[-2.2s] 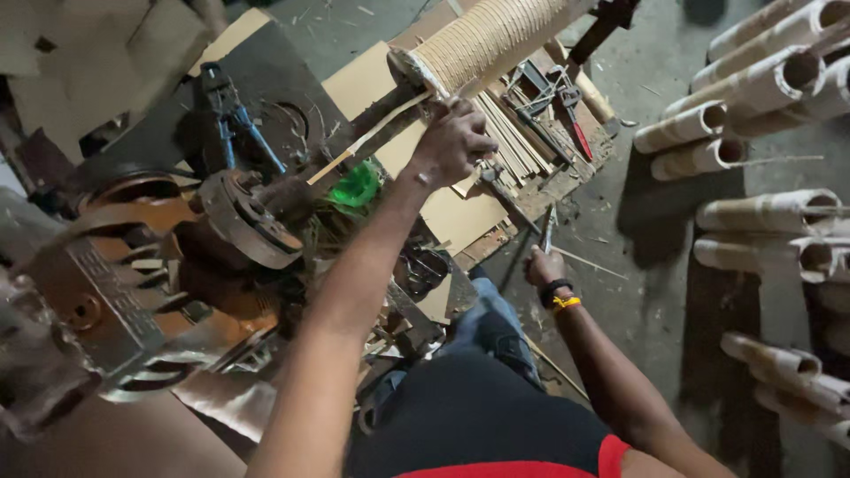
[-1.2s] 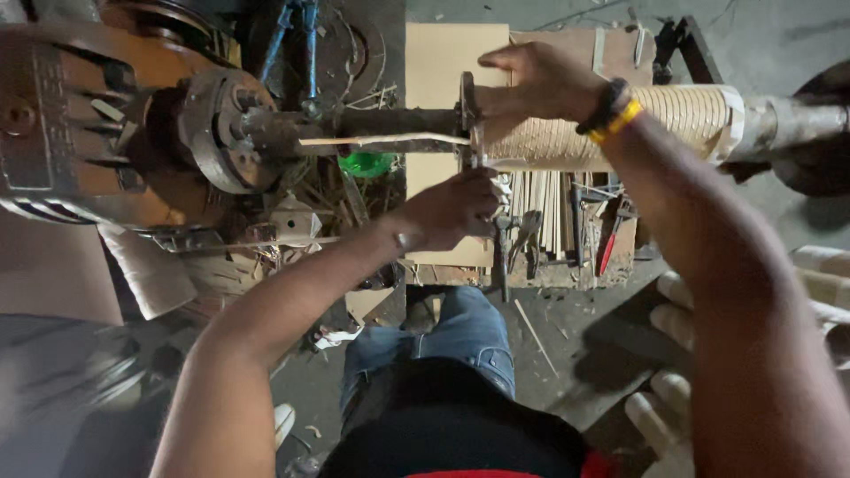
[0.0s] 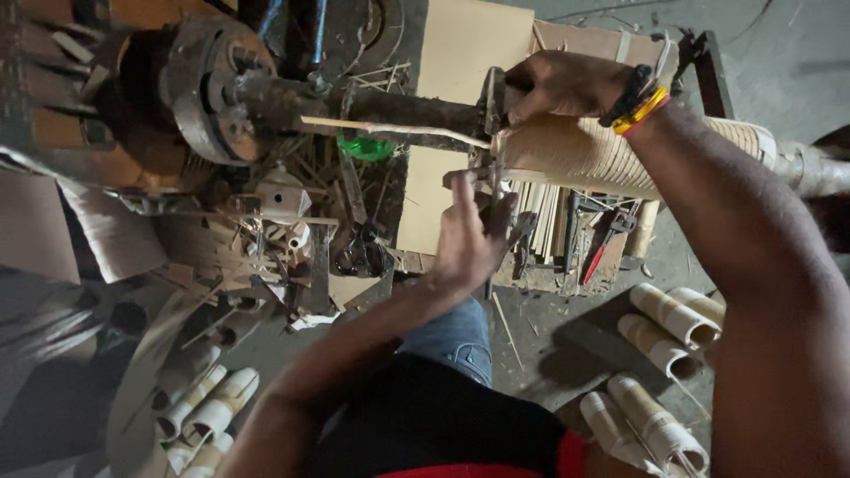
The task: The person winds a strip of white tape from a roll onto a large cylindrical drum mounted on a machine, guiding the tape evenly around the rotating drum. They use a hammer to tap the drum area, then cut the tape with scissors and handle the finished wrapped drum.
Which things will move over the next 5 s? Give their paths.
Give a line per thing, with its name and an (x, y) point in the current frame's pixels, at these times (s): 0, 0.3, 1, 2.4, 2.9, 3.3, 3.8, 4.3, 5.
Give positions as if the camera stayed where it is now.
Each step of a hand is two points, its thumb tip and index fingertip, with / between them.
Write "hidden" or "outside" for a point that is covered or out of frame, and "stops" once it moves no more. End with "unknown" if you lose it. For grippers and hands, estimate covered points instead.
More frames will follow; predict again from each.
paper-covered wire lead: (495, 179) (495, 167) (478, 156) (459, 157) (454, 143) (451, 139) (461, 125) (377, 101) (400, 102)
left hand: (511, 201)/(475, 166) (495, 195)/(493, 160) (460, 184)/(472, 158) (445, 151)/(474, 139) (428, 138)/(454, 143) (404, 138)/(392, 146) (424, 163)/(431, 146) (434, 175)/(441, 126) (466, 142)/(471, 122)
right hand: (514, 124)/(502, 104) (514, 122)/(505, 104) (503, 119)/(490, 92) (507, 143)/(498, 110) (507, 141)/(494, 118) (512, 132)/(517, 84) (511, 147)/(506, 124) (516, 128)/(507, 121) (517, 146)/(517, 134)

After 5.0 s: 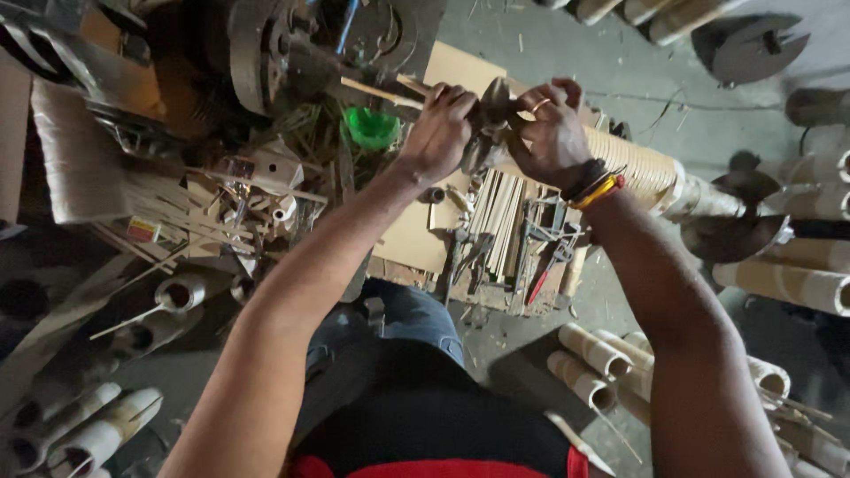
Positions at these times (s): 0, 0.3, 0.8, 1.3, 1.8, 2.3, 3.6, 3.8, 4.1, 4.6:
white tape roll: hidden hidden hidden hidden hidden hidden hidden (600, 222) (804, 246) (563, 125)
paper-covered wire lead: (418, 86) (415, 84) (436, 92) stops
left hand: (466, 130)/(472, 115) (472, 137)/(467, 137) (433, 170)/(436, 128) (284, 288)/(277, 267) (263, 246)/(258, 229) (271, 165)/(232, 165) unknown
right hand: (510, 135)/(510, 126) (514, 127)/(506, 119) (517, 138)/(504, 135) (509, 135)/(511, 121) (517, 135)/(511, 128) (513, 133)/(517, 111) (507, 123)/(493, 99) (571, 142)/(567, 107) (650, 238)/(617, 180) (664, 229)/(664, 210)

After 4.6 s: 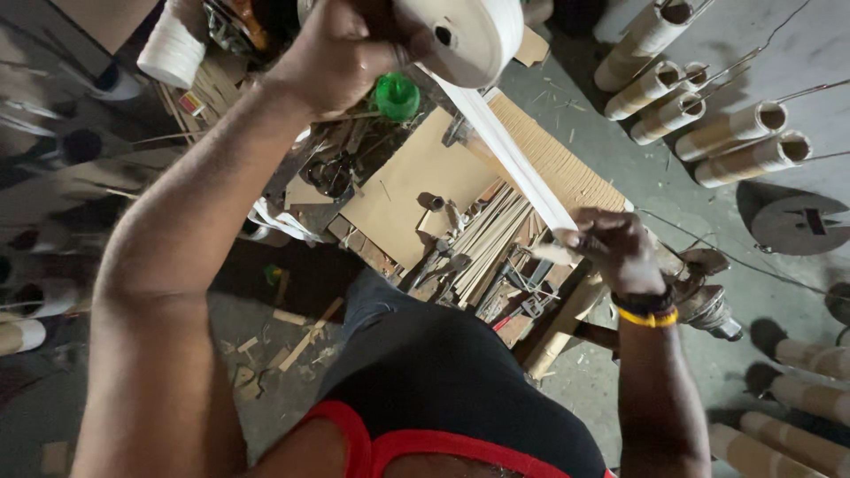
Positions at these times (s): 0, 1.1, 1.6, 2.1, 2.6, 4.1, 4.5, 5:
white tape roll: (461, 35) (424, 81) (392, 13) (438, 108) (485, 159) (443, 178) (442, 180) (450, 178)
left hand: (422, 49)/(428, 15) (427, 106)/(415, 54) (394, 24)/outside (452, 116)/(429, 110) (500, 162)/(479, 159) (462, 182)/(440, 169) (461, 185)/(441, 172) (463, 191)/(449, 180)
right hand: (579, 240)/(586, 227) (543, 131)/(545, 139) (450, 15)/(466, 12) (483, 79)/(492, 70) (486, 94)/(497, 88) (504, 216)/(506, 221) (521, 245)/(524, 248) (487, 181)/(491, 140)

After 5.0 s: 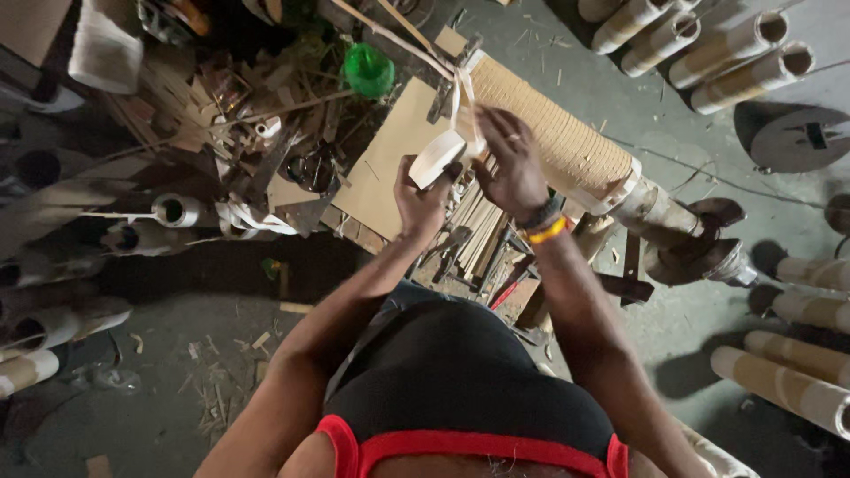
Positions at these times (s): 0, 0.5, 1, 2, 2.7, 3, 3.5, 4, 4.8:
white tape roll: (437, 159) (372, 6) outside (380, 87) (424, 139) (425, 150) (432, 200) (424, 220) (397, 222)
left hand: (453, 172)/(435, 161) (399, 40)/outside outside (381, 88)/(383, 95) (436, 135)/(430, 128) (435, 154)/(431, 143) (445, 202)/(440, 187) (434, 224)/(425, 209) (407, 227)/(411, 216)
right hand: (477, 159)/(477, 115) (500, 70)/(497, 64) (497, 58)/(495, 55) (473, 60)/(474, 55) (473, 53)/(477, 50) (470, 50)/(476, 46) (473, 69)/(484, 73) (463, 91)/(475, 91) (456, 173)/(430, 153)

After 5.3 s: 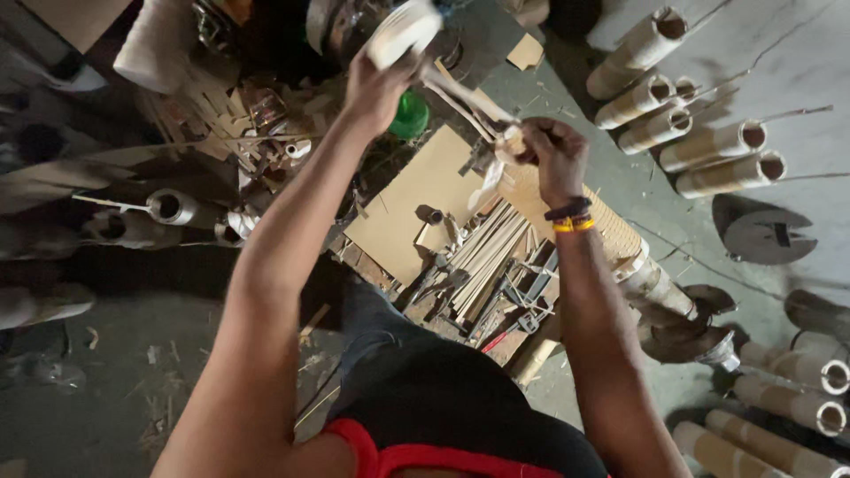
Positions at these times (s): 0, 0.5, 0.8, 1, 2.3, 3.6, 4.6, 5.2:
white tape roll: (402, 35) (423, 62) (399, 137) (462, 155) (427, 240) (363, 275) (347, 302) (352, 347)
left hand: (423, 48)/(415, 20) (411, 57)/(429, 27) (404, 142)/(406, 142) (460, 171)/(461, 169) (433, 254)/(429, 247) (367, 287)/(377, 269) (344, 298)/(363, 298) (344, 334)/(360, 327)
right hand: (529, 128)/(524, 124) (509, 127)/(509, 118) (504, 138)/(505, 137) (514, 134)/(512, 131) (509, 123)/(509, 122) (456, 261)/(461, 246) (348, 323)/(358, 279) (359, 379)/(338, 325)

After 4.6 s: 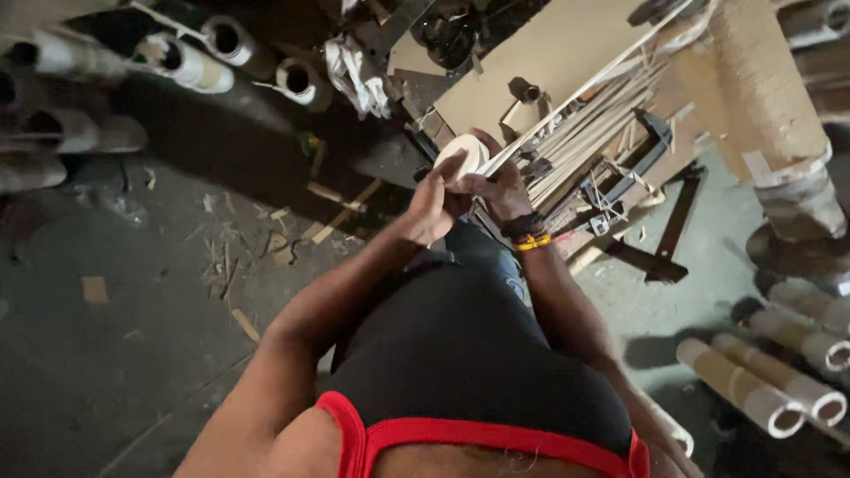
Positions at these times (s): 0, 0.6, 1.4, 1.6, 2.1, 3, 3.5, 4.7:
white tape roll: (461, 161) (468, 206) (490, 218) (504, 220) (495, 239) (487, 225) (495, 243) (492, 246)
left hand: (461, 155)/(474, 160) (454, 194)/(467, 190) (479, 229)/(485, 223) (491, 234)/(467, 201) (487, 243)/(471, 202) (488, 235)/(489, 217) (501, 259)/(513, 227) (513, 275)/(488, 233)
right hand: (464, 183)/(478, 136) (490, 236)/(463, 179) (520, 250)/(497, 185) (522, 250)/(503, 197) (525, 265)/(479, 205) (515, 260)/(495, 195) (509, 241)/(485, 224) (510, 231)/(491, 214)

